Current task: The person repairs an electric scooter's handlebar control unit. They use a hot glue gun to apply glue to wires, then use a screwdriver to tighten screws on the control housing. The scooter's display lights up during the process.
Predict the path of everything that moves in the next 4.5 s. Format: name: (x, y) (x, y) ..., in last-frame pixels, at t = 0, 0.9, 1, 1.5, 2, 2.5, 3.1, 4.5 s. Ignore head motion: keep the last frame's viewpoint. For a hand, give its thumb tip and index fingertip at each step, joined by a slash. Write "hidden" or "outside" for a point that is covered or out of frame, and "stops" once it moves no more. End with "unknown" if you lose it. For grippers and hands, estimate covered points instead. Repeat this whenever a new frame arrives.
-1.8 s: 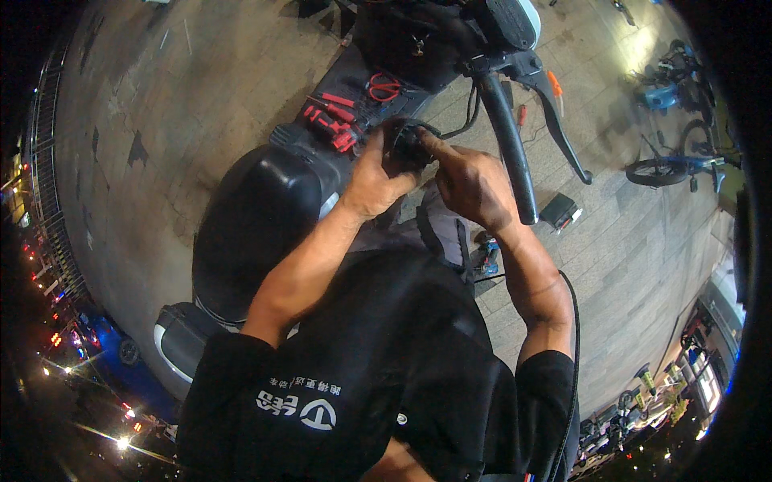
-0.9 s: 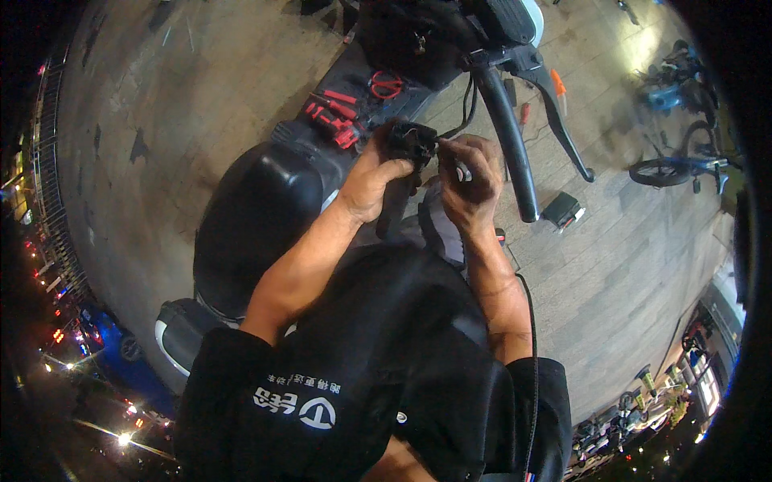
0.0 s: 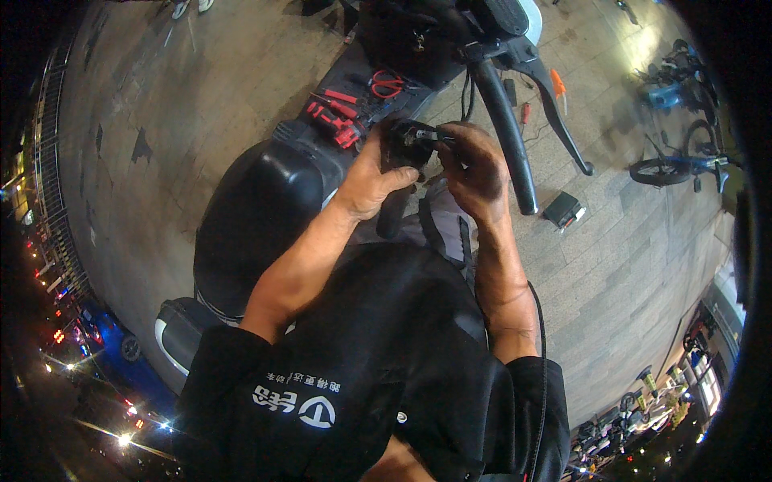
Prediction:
black throttle grip with wired control housing: (403, 155) (408, 155) (408, 154) (411, 157) (418, 160) stops
left hand: (417, 173)/(406, 121) (417, 163)/(409, 119) (414, 153)/(407, 118) (408, 129)/(408, 114) (410, 129)/(415, 121) (420, 133)/(425, 120) (420, 133)/(422, 117) (418, 137)/(418, 118)
right hand: (436, 149)/(439, 131) (432, 137)/(431, 123) (430, 134)/(430, 122) (431, 129)/(429, 118) (441, 139)/(444, 133) (439, 131)/(443, 127) (433, 130)/(440, 121) (431, 137)/(435, 124)

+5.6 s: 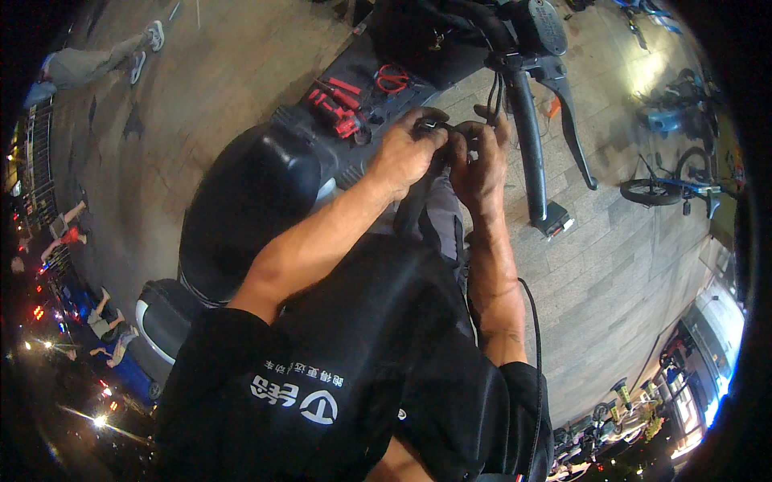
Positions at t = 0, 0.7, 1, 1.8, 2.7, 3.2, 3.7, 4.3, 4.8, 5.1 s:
black throttle grip with wired control housing: (438, 152) (436, 150) (435, 153) (434, 155) (438, 161) (474, 155) (490, 128) (481, 123) hidden hidden
left hand: (443, 132)/(447, 120) (439, 134)/(444, 119) (431, 134)/(438, 120) (431, 133)/(439, 120) (439, 135)/(444, 130) (477, 143)/(478, 131) (487, 135)/(493, 123) (475, 127)/(484, 133) (478, 116)/(482, 122) (473, 114)/(477, 119)
right hand: (455, 139)/(460, 128) (453, 136)/(457, 128) (449, 144)/(447, 126) (452, 139)/(447, 119) (508, 166)/(518, 156) (482, 181)/(483, 179) (415, 125)/(415, 122) (422, 106)/(425, 105) (399, 118)/(400, 120) (382, 136)/(383, 136)

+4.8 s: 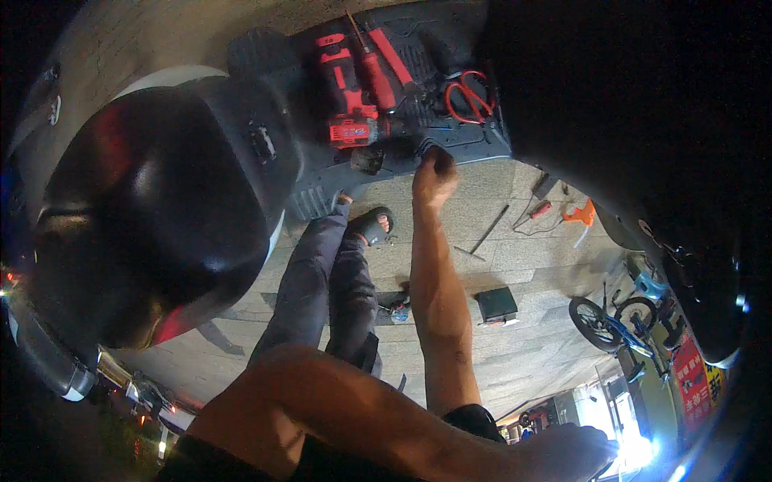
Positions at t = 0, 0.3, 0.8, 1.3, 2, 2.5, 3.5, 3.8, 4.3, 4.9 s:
black throttle grip with wired control housing: hidden hidden hidden hidden (586, 438) (582, 432) (577, 422) (576, 424) (576, 422) (561, 386)
left hand: (593, 481)/(589, 470) (593, 476)/(589, 466) (591, 460)/(588, 451) (600, 448)/(596, 440) (599, 440)/(599, 432) (592, 432)/(593, 426) (589, 423)/(602, 413) (599, 422)/(606, 413) (586, 426)/(594, 414) (576, 384)/(591, 365)
right hand: (431, 151)/(428, 152) (391, 164)/(391, 161) (459, 132)/(453, 135) (444, 123)/(441, 131) (436, 141)/(435, 135) (456, 152)/(452, 150) (474, 141)/(477, 137) (448, 161)/(454, 156) (462, 126)/(466, 121) (503, 332)/(510, 328)

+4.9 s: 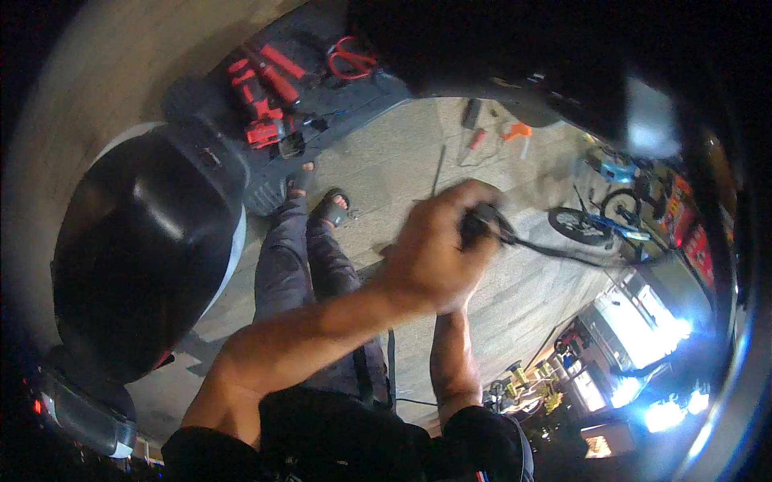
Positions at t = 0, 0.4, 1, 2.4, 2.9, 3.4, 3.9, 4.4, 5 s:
black throttle grip with wired control housing: (480, 229) (461, 251) (466, 266) (489, 309) (478, 298) (492, 329) (509, 334) (511, 356) (523, 344)
left hand: (493, 222)/(499, 202) (465, 242)/(476, 218) (474, 253)/(484, 226) (498, 305)/(527, 285) (494, 302)/(541, 288) (511, 325)/(550, 317) (527, 340)/(578, 344) (523, 349)/(585, 351) (530, 343)/(584, 338)
right hand: (454, 237)/(459, 232) (476, 274)/(489, 265) (481, 268)/(495, 263) (488, 295)/(509, 302) (480, 275)/(479, 264) (506, 298)/(497, 290) (508, 290)/(508, 295) (528, 314)/(527, 313) (523, 306)/(535, 309)

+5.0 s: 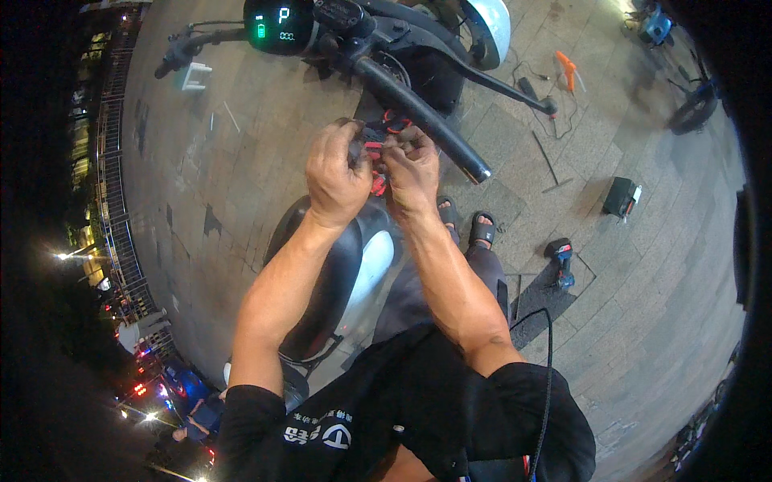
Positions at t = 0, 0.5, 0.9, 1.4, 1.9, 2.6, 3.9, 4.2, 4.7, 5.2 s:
black throttle grip with wired control housing: (359, 149) (356, 147) (357, 147) (381, 163) (387, 162) (416, 176) (417, 179) (418, 175) (426, 173) (428, 156)
left hand: (358, 146)/(356, 124) (358, 143)/(354, 128) (359, 146)/(358, 133) (375, 149)/(376, 135) (382, 144)/(385, 132) (411, 155)/(415, 143) (408, 158)/(412, 148) (409, 159)/(411, 149) (418, 162)/(421, 150) (426, 159)/(429, 132)
right hand: (382, 142)/(388, 138) (381, 150)/(393, 135) (381, 153)/(386, 130) (396, 158)/(388, 138) (401, 144)/(393, 135) (425, 166)/(427, 148) (424, 160)/(423, 150) (428, 158)/(429, 149) (441, 159)/(446, 149) (448, 138)/(449, 134)

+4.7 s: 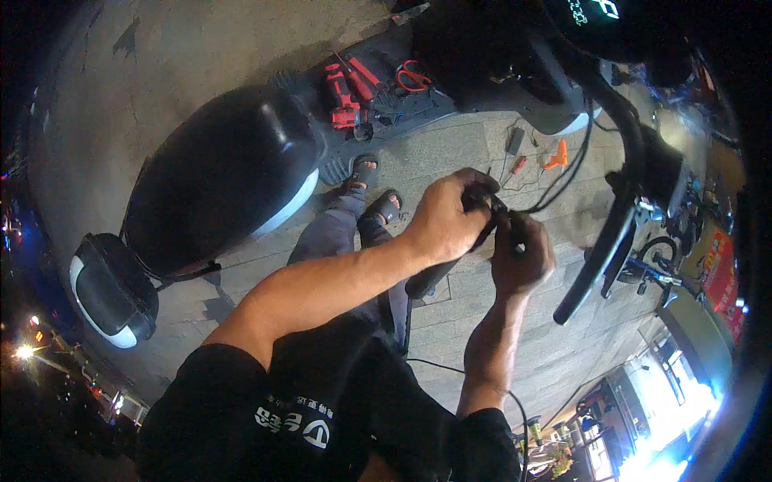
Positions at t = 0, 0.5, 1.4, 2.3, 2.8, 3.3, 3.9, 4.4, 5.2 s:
black throttle grip with wired control housing: (479, 217) (516, 230) (522, 200) (493, 182) (457, 180) (471, 181) (472, 181) (478, 181) (526, 201)
left hand: (486, 207)/(491, 194) (512, 231)/(528, 208) (528, 199)/(524, 205) (497, 183)/(499, 172) (462, 169)/(468, 154) (475, 174)/(483, 159) (481, 181)/(490, 164) (486, 172)/(489, 160) (517, 209)/(524, 186)
right hand: (502, 221)/(514, 219) (436, 126)/(438, 123) (403, 104)/(406, 102) (415, 138)/(418, 141) (470, 214)/(480, 208) (480, 177)/(480, 160) (475, 172)/(483, 162) (495, 261)/(479, 262) (388, 101)/(393, 100)

